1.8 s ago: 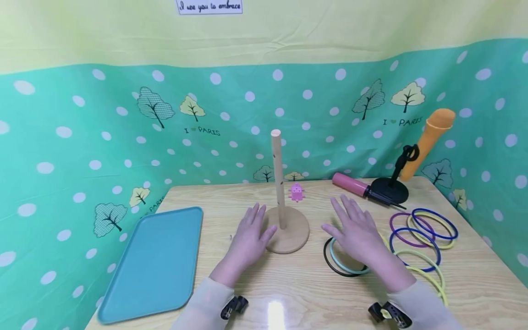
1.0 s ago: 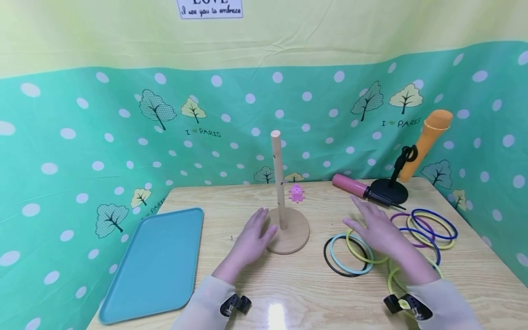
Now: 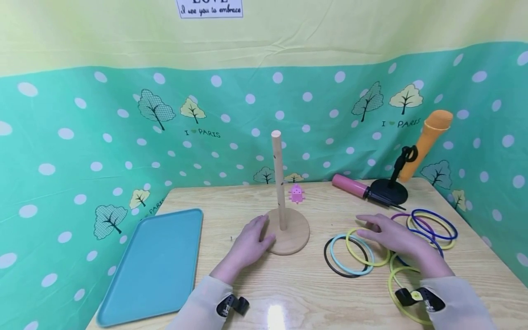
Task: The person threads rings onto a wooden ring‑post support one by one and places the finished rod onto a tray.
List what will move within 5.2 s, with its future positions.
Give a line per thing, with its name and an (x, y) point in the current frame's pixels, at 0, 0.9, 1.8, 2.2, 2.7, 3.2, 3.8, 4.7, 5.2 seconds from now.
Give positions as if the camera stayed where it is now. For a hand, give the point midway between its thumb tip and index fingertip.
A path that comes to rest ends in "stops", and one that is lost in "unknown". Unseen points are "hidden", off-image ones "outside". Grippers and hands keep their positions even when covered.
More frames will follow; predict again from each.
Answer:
yellow plastic ring: (368, 247) (365, 253) (355, 247) (351, 238) (347, 217) (336, 196) (321, 174) (293, 147) (284, 148)
right hand: (356, 226) (365, 237) (360, 232) (358, 225) (356, 206) (350, 185) (338, 162) (312, 134) (303, 136)

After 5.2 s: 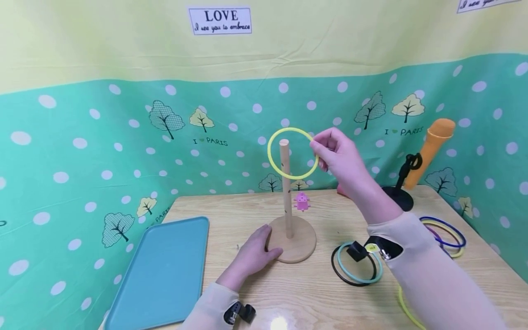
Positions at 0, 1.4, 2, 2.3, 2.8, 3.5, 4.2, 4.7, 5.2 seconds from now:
yellow plastic ring: (293, 153) (287, 192) (289, 209) (290, 216) (290, 226) (290, 233) stops
right hand: (310, 142) (300, 182) (300, 200) (301, 207) (301, 216) (299, 222) (298, 226) (297, 226) (301, 221)

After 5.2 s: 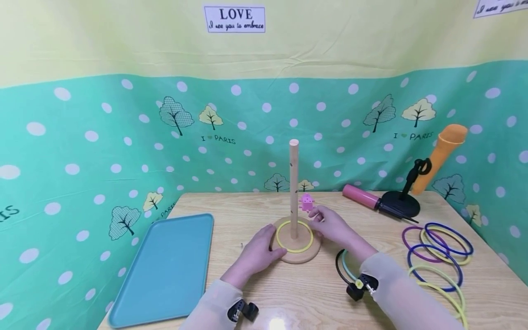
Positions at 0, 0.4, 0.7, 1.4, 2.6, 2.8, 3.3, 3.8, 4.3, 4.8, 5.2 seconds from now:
light blue plastic ring: (364, 267) (364, 267) (364, 267) (364, 267) (366, 270) (366, 269) (360, 258) (359, 252) (359, 252) (357, 245) (356, 236)
black plastic ring: (358, 269) (358, 269) (358, 269) (358, 269) (358, 269) (358, 269) (356, 259) (355, 253) stops
right hand: (307, 222) (319, 221) (331, 224) (354, 238) (363, 253) (363, 253) (362, 247) (363, 241) (363, 238) (362, 232) (362, 224)

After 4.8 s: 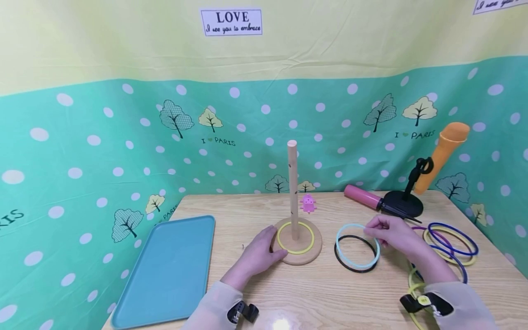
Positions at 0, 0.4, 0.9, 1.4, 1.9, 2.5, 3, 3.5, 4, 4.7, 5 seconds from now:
light blue plastic ring: (358, 246) (356, 237) (352, 217) (347, 195) (341, 178) (327, 164) (309, 155) (299, 159) (294, 169) (294, 186) (294, 195)
right hand: (363, 233) (364, 225) (362, 205) (360, 185) (355, 168) (343, 152) (326, 145) (314, 150) (310, 160) (308, 178) (307, 185)

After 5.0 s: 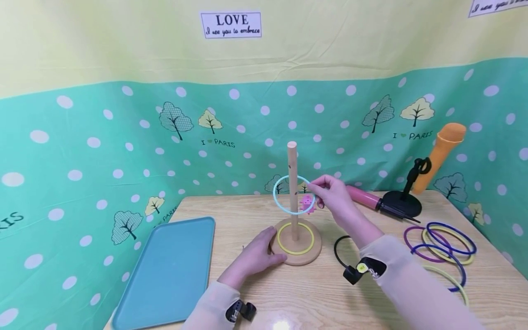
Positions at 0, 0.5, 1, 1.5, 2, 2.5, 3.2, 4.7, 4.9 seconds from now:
light blue plastic ring: (294, 195) (295, 206) (295, 217) (296, 226) (295, 232) (296, 236) stops
right hand: (307, 186) (307, 197) (304, 208) (305, 218) (304, 223) stops

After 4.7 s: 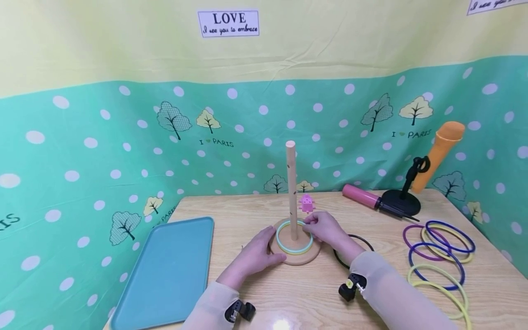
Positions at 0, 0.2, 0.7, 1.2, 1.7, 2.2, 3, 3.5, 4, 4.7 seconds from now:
right hand: (301, 227) (302, 224) (313, 217) (332, 215) (348, 215) (356, 225) (356, 236) stops

